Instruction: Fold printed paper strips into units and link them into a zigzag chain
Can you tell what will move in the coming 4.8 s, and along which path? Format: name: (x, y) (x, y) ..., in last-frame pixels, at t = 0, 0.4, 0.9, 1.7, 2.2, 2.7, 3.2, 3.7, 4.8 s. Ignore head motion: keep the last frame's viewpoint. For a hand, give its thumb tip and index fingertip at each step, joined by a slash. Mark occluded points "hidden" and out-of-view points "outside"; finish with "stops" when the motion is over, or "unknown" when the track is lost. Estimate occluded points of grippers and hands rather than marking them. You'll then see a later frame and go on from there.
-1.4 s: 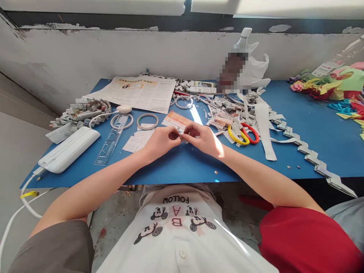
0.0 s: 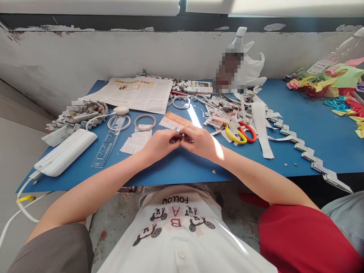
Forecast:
left hand: (179, 141)/(181, 143) (178, 137)/(182, 137) (187, 141)/(189, 134) (179, 135)/(184, 134) (179, 138)/(186, 132) (177, 138)/(187, 130) (180, 139)/(188, 136) (178, 140)/(189, 132) (177, 140)/(189, 130)
right hand: (184, 140)/(180, 139) (183, 139)/(182, 137) (186, 132)/(186, 130) (189, 137)/(186, 136) (190, 140)/(185, 138) (188, 139)/(183, 138) (192, 144)/(184, 146) (190, 141)/(184, 141) (187, 143)/(184, 142)

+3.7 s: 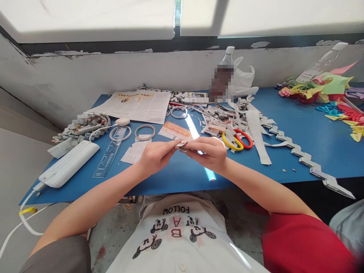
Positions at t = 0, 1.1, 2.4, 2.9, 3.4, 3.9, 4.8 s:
short zigzag paper chain: (181, 145) (180, 144) (175, 158) (174, 162) (175, 159) (177, 156) (174, 152)
left hand: (175, 149)/(185, 142) (175, 149)/(185, 141) (179, 151)/(177, 158) (180, 154)/(174, 161) (179, 152)/(176, 158) (178, 151)/(177, 154) (178, 144)/(175, 153)
right hand: (186, 151)/(180, 151) (184, 152)/(180, 151) (182, 149)/(182, 147) (184, 147)/(186, 149) (181, 153)/(183, 148) (183, 150)/(183, 150) (178, 147)/(181, 147)

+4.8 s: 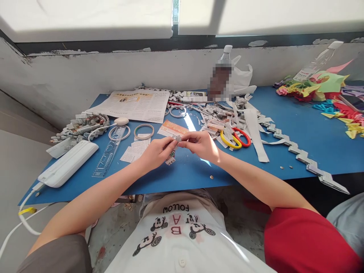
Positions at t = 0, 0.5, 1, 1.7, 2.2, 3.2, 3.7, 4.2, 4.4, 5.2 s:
short zigzag paper chain: (173, 151) (171, 155) (168, 152) (163, 147) (174, 144) (175, 151) (178, 147) (179, 152) (178, 154) (179, 156)
left hand: (177, 143)/(174, 152) (179, 147)/(172, 156) (178, 146)/(170, 154) (173, 144)/(165, 148) (184, 148)/(177, 153) (181, 144)/(177, 154) (182, 149)/(181, 154) (182, 151)/(178, 160) (181, 154)/(177, 163) (178, 154)/(182, 159)
right hand: (177, 145)/(180, 146) (179, 141)/(182, 143) (180, 147)/(179, 145) (179, 145)/(180, 145) (178, 145)/(182, 146) (177, 144)/(183, 150) (183, 137)/(185, 145) (181, 143)/(182, 149) (185, 150)/(179, 149) (188, 151)/(185, 152)

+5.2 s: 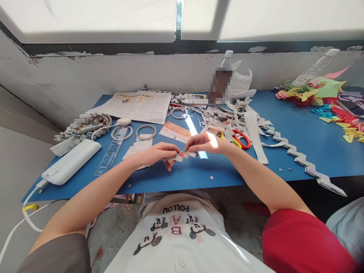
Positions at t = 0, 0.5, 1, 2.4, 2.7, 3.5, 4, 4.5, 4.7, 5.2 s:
short zigzag paper chain: (181, 155) (182, 151) (179, 148) (177, 143) (178, 144) (176, 145) (149, 147) (144, 144) stops
orange printed paper strip: (175, 133) (175, 133) (175, 133) (175, 133) (175, 133) (175, 133) (175, 132) (176, 137) (173, 143) (168, 156)
left hand: (180, 154)/(183, 159) (177, 155)/(182, 151) (178, 152)/(183, 145) (185, 147)/(180, 149) (185, 147)/(178, 150) (182, 146)/(180, 145) (153, 145)/(151, 146) (158, 134)/(157, 137) (164, 137)/(165, 138) (170, 139)/(172, 140)
right hand: (189, 151)/(186, 153) (193, 147)/(189, 148) (184, 151)/(188, 153) (179, 145)/(182, 147) (179, 144)/(182, 146) (179, 146)/(180, 145) (184, 144)/(183, 138) (183, 149)/(186, 150) (187, 147)/(185, 149) (185, 156)/(182, 157)

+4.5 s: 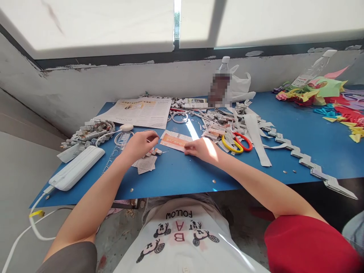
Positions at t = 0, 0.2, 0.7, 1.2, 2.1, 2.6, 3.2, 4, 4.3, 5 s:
orange printed paper strip: (177, 141) (175, 148) (169, 160) (178, 163) (180, 165) (181, 167) (180, 168) (180, 167) (182, 168) (184, 161)
left hand: (159, 139)/(159, 141) (166, 141)/(166, 142) (171, 143)/(173, 144) (169, 161)/(172, 161) (173, 161)/(170, 162) (165, 167)/(166, 166) (162, 171)/(163, 175) (177, 200)/(174, 166) (183, 171)/(182, 162) (186, 167)/(187, 171)
right hand: (185, 153)/(187, 153) (188, 151)/(187, 153) (186, 159)/(184, 161) (189, 161)/(183, 156) (189, 166)/(189, 161) (199, 166)/(196, 166) (192, 171)/(196, 171) (193, 171)/(198, 166) (190, 171)/(193, 163) (198, 157)/(194, 156)

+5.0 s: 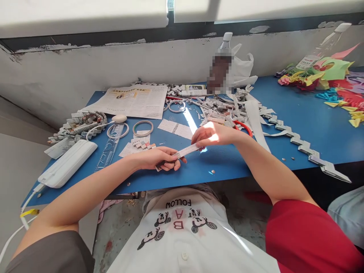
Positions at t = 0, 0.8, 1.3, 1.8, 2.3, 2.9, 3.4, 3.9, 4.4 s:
orange printed paper strip: (182, 153) (170, 168) (166, 169) (164, 173) (165, 169) (165, 164) (177, 151) (176, 154) (178, 155)
left hand: (184, 159)/(184, 163) (185, 167)/(183, 174) (189, 164)/(182, 177) (189, 174)/(176, 182) (184, 156)/(182, 168) (177, 135)/(185, 160) (177, 153)/(177, 149) (175, 155)/(176, 151) (167, 161)/(170, 163)
right hand: (196, 148)/(192, 147) (184, 166)/(185, 164) (182, 171)/(188, 170) (184, 178)/(190, 177) (203, 122)/(204, 128) (177, 152)/(173, 152) (186, 147)/(182, 144) (181, 148)/(179, 149) (187, 149)/(186, 154)

